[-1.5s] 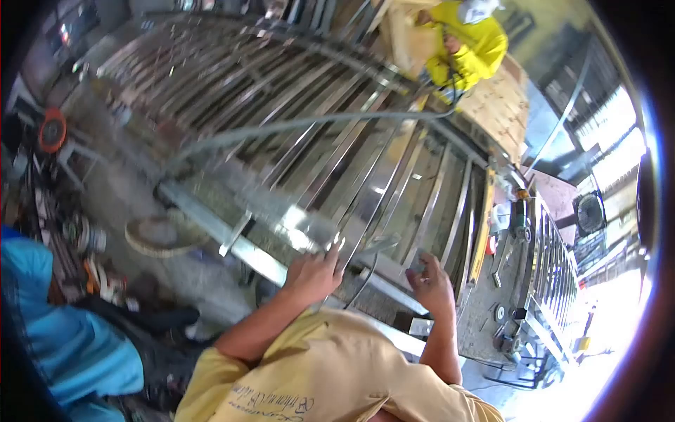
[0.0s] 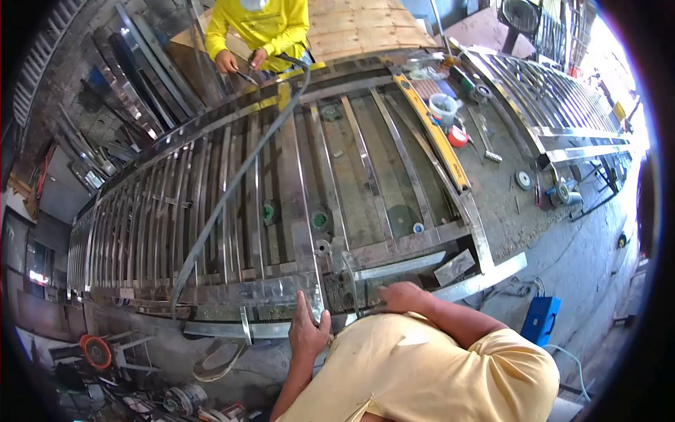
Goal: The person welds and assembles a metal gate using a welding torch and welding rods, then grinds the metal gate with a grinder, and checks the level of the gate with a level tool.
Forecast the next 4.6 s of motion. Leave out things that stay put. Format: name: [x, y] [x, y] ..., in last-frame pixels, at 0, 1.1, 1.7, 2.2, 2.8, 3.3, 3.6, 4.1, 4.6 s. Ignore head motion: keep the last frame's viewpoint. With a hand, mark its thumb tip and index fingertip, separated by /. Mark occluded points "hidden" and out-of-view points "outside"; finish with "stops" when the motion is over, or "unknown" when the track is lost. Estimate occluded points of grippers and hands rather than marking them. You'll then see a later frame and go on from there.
left hand: [327, 314]/[297, 292] [325, 314]/[300, 295] [329, 313]/[302, 294] [315, 314]/[295, 301] [290, 353]/[283, 347] [433, 394]/[432, 392] [494, 359]/[494, 358] [483, 419]/[486, 413] outside
right hand: [375, 312]/[383, 295] [393, 290]/[400, 275] [399, 287]/[405, 270] [387, 310]/[386, 291] [357, 340]/[362, 328] [363, 325]/[357, 321] [360, 320]/[352, 318] [363, 324]/[351, 320] [444, 393]/[434, 393]

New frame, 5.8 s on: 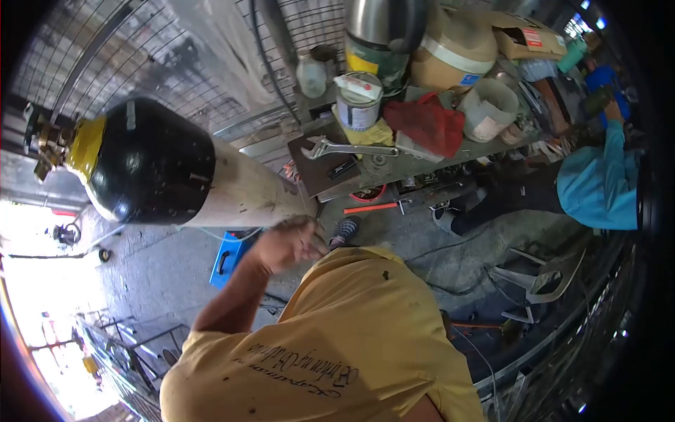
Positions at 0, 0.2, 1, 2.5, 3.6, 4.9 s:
black TIG welding torch: hidden hidden hidden outside outside [490, 405]
thin welding filler rod: hidden hidden [531, 370] [560, 350] [548, 372] [557, 367]
left hand: [310, 227]/[319, 231] [369, 237]/[383, 241] [531, 392]/[534, 391] [557, 368]/[555, 365] [538, 397]/[539, 396] [547, 391]/[549, 390]
right hand: [429, 304]/[426, 304] [429, 292]/[432, 289] [469, 390]/[467, 389] unknown

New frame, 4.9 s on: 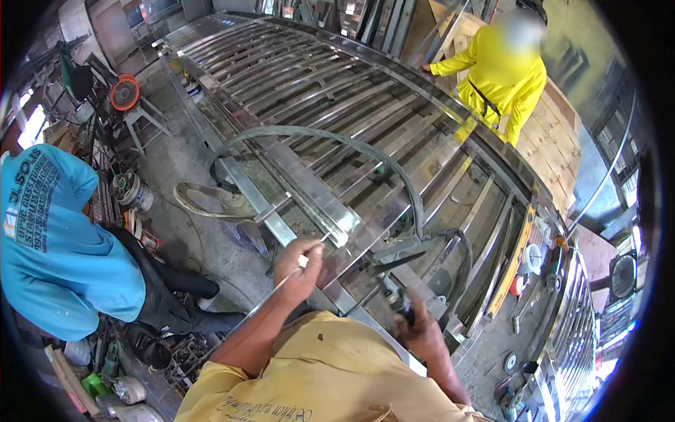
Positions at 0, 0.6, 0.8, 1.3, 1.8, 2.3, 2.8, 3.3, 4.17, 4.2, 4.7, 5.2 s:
black TIG welding torch: [390, 288] [388, 248] [370, 248] [386, 243] [403, 252] [398, 245] [373, 289] [376, 298] [369, 309] [368, 310] [359, 303] [361, 296]
thin welding filler rod: [266, 301] [294, 323] [302, 330] [283, 329] [290, 303] [276, 323] [291, 306] [294, 300] [295, 303] [295, 303] [288, 305] [288, 308]
left hand: [323, 252]/[321, 244] [362, 274]/[359, 271] [371, 291]/[367, 284] [339, 303]/[340, 296] [340, 257]/[340, 250] [343, 265]/[347, 256] [341, 258]/[341, 249] stops
right hand: [397, 319]/[411, 288] [399, 283]/[417, 253] [381, 283]/[403, 248] [393, 275]/[413, 247] [406, 283]/[423, 260] [405, 279]/[417, 256] [402, 266]/[420, 242] [403, 270]/[423, 246] [401, 275]/[419, 253] [401, 275]/[419, 253] [395, 273]/[411, 245] [392, 269]/[408, 239]

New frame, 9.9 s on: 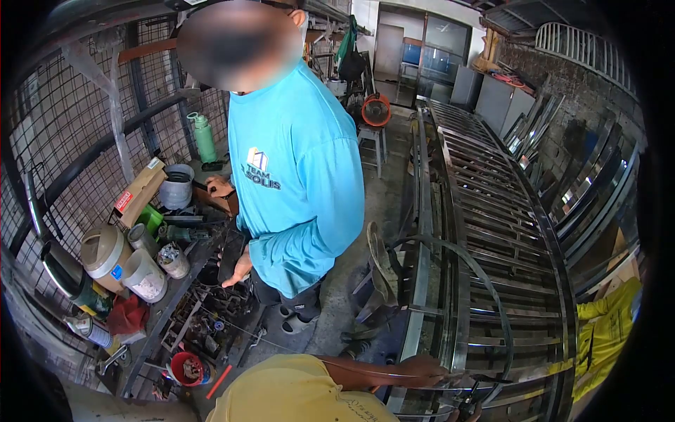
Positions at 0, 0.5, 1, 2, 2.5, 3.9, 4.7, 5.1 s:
thin welding filler rod: [367, 372] [367, 371] [367, 373] [368, 372] [368, 372] [395, 377] stops

